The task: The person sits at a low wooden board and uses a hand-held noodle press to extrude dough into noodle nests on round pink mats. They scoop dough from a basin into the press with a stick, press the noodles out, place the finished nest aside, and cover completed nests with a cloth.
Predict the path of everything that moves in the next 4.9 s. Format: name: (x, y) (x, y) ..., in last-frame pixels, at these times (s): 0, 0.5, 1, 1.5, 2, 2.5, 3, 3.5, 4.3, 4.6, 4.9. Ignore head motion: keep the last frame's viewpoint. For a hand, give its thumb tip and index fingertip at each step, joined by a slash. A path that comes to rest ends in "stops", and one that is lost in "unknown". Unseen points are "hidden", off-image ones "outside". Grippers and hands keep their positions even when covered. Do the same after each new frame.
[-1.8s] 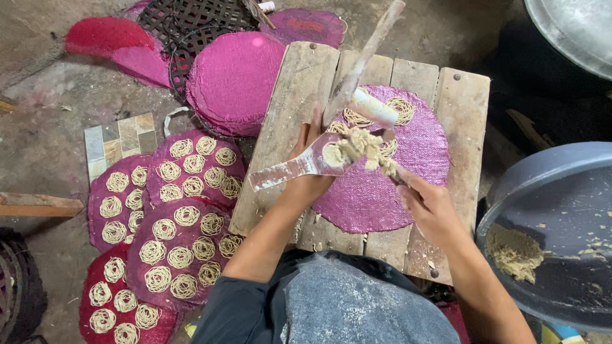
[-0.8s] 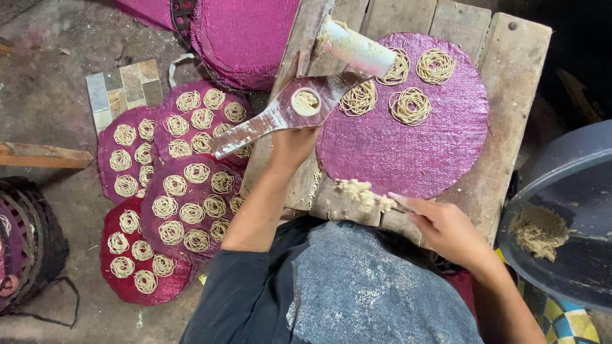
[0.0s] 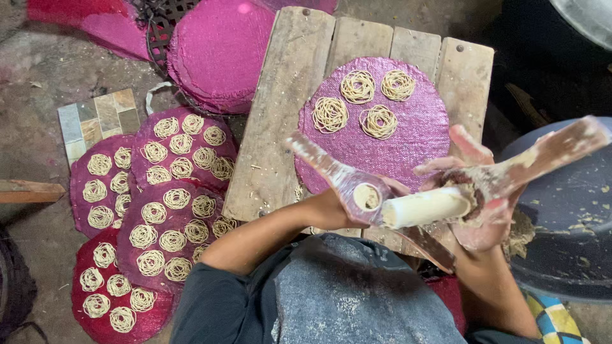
wooden hand-held noodle press: (392, 204) (362, 202) (375, 157) (356, 140) (358, 131) (365, 117) (382, 144) (391, 145) (406, 129) (411, 125) (428, 132)
wooden dough scooping stick: (458, 247) (507, 267) stops
left hand: (373, 227)/(393, 200) (372, 226)/(379, 207) (262, 113)/(309, 75) (262, 83)/(280, 90) (264, 77)/(282, 83) (309, 106)/(329, 118) (292, 99)/(327, 84) (317, 84)/(336, 96) (330, 74)/(370, 78) (356, 109)/(376, 125) (371, 119)/(375, 103)
right hand: (502, 204)/(495, 139) (370, 217)/(371, 180) (425, 158)/(393, 195) (390, 147)/(394, 174) (386, 136)/(396, 164) (395, 131)/(393, 138) (422, 151)/(408, 183) (425, 156)/(422, 185) (437, 144)/(429, 160) (441, 144)/(436, 141) (458, 154)/(439, 165)

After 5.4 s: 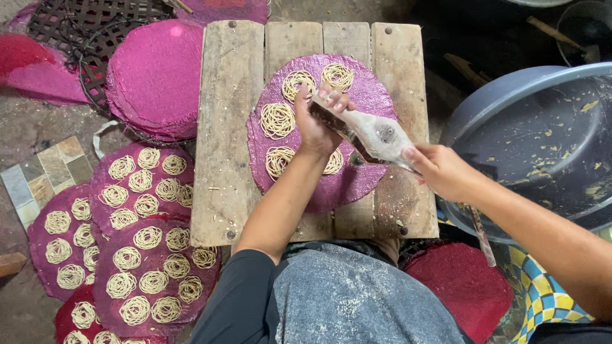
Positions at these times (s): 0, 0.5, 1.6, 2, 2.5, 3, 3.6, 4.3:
wooden hand-held noodle press: (378, 137) (379, 139) (428, 142) (463, 179) (463, 174) (477, 185) (470, 167) (463, 165)
round purple-pink mat with noodle nests: (322, 133) (322, 133) (322, 133) (322, 133) (322, 133) (322, 133) (322, 133) (324, 110)
left hand: (303, 85)/(321, 101) (304, 91)/(322, 103) (344, 159)/(355, 135) (342, 173)/(354, 155) (347, 165)/(357, 148) (236, 170)/(229, 155) (256, 131)/(244, 122) (333, 53)/(338, 30)
right hand: (405, 149)/(402, 158) (406, 147)/(400, 153) (450, 175)/(424, 171) (463, 214)/(436, 190) (462, 209)/(434, 187) (492, 205)/(466, 172) (475, 195)/(453, 170) (463, 202)/(430, 182)

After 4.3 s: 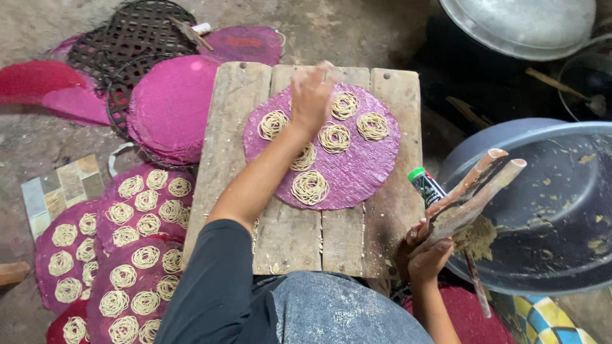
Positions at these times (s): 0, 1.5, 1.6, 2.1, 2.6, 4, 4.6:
wooden hand-held noodle press: (457, 208) (321, 285) (320, 249) (369, 225) (302, 198) (297, 180) (293, 175)
wooden dough scooping stick: (475, 277) (475, 277) (475, 277) (476, 272) (477, 269) (374, 202) (353, 182)
round purple-pink mat with noodle nests: (322, 146) (324, 167) stops
left hand: (333, 94)/(338, 75) (318, 258)/(331, 253) (298, 251)/(309, 232) (336, 251)/(344, 241) (298, 228)/(302, 217) (303, 205)/(303, 174) (299, 192)/(299, 164)
right hand: (455, 246)/(425, 222) (384, 328)/(395, 304) (400, 324)/(415, 300) (473, 221)/(491, 199) (474, 278)/(479, 272) (385, 220)/(367, 193) (342, 202)/(327, 181)

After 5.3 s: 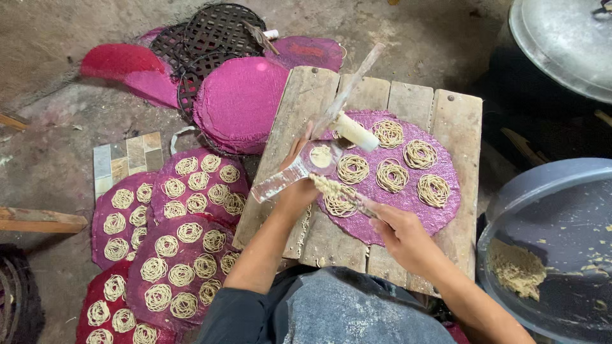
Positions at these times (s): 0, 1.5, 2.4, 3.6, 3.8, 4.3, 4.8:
wooden hand-held noodle press: (325, 148) (407, 211) (390, 232) (423, 199) (414, 196) (425, 192) (450, 191)
wooden dough scooping stick: (368, 205) hidden (500, 273) stops
left hand: (334, 171)/(317, 130) (392, 244)/(404, 234) (393, 254)/(398, 247) (358, 130)/(370, 143) (346, 121)/(361, 135) (380, 147)/(402, 153) (360, 216)/(374, 186)
right hand: (376, 218)/(366, 196) (520, 245)/(564, 208) (397, 242)/(397, 208) (454, 215)/(456, 247) (444, 213)/(442, 242) (457, 211)/(447, 214) (477, 215)/(452, 219)

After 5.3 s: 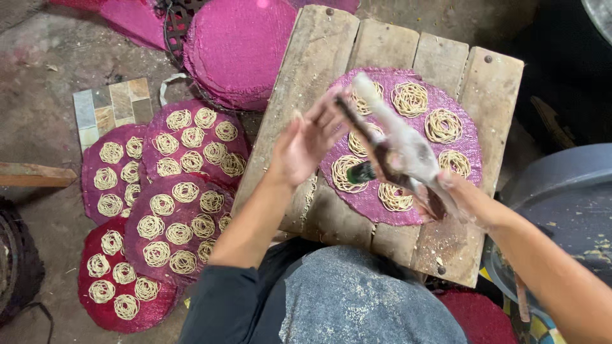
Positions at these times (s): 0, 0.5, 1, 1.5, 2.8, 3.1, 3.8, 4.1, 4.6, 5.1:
wooden hand-held noodle press: (402, 158) (346, 99) (349, 94) (362, 81) hidden (526, 164) (537, 239) (551, 261) (557, 253) (387, 138)
round bright pink mat: (241, 50) (241, 50) (241, 50) (241, 50) (238, 40) (235, 26) (287, 23) (399, 98) (399, 138) (403, 142)
round mauve-pink mat: hidden hidden hidden hidden hidden (256, 69) (235, 51) (251, 79) stops
left hand: (298, 118)/(336, 93) (257, 34)/(285, 49) (256, 35)/(287, 48) (302, 48)/(337, 68) (271, 77)/(272, 69) (259, 40)/(246, 27) (329, 27)/(336, 19) (428, 156)/(442, 148) (411, 214)/(424, 186) (302, 69)/(333, 85)
right hand: (443, 175)/(416, 196) (376, 109)/(380, 126) (378, 101)/(388, 127) (387, 91)/(390, 98) unknown

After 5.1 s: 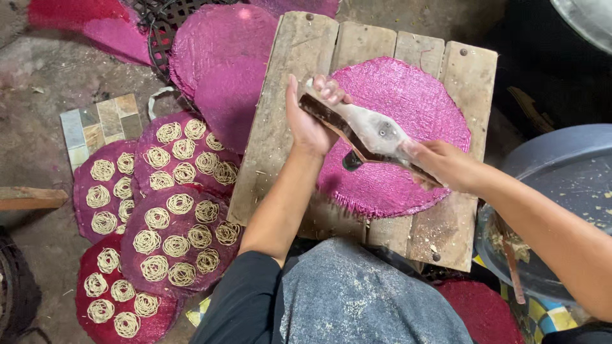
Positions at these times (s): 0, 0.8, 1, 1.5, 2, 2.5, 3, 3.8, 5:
wooden hand-held noodle press: (373, 134) (353, 126) (362, 112) (359, 114) (366, 129) (415, 270) (518, 239) (499, 192) (584, 229)
wooden dough scooping stick: (511, 260) (511, 260) (511, 260) (511, 260) (511, 260) (511, 260) (511, 260) (554, 251) (539, 217)
left hand: (287, 73)/(317, 86) (272, 82)/(293, 92) (282, 69)/(300, 78) (321, 103)/(341, 113) (360, 158)/(364, 145) (396, 266)/(439, 256) (459, 214)/(467, 223) (462, 210)/(466, 209) (550, 259)/(584, 231)
right hand: (407, 146)/(402, 166) (380, 133)/(387, 132) (389, 121)/(396, 120) (387, 123)/(391, 123) (395, 163)/(399, 136) (460, 298)/(468, 283) (605, 264)/outside (575, 297)/(580, 277) (514, 245)/(523, 232)

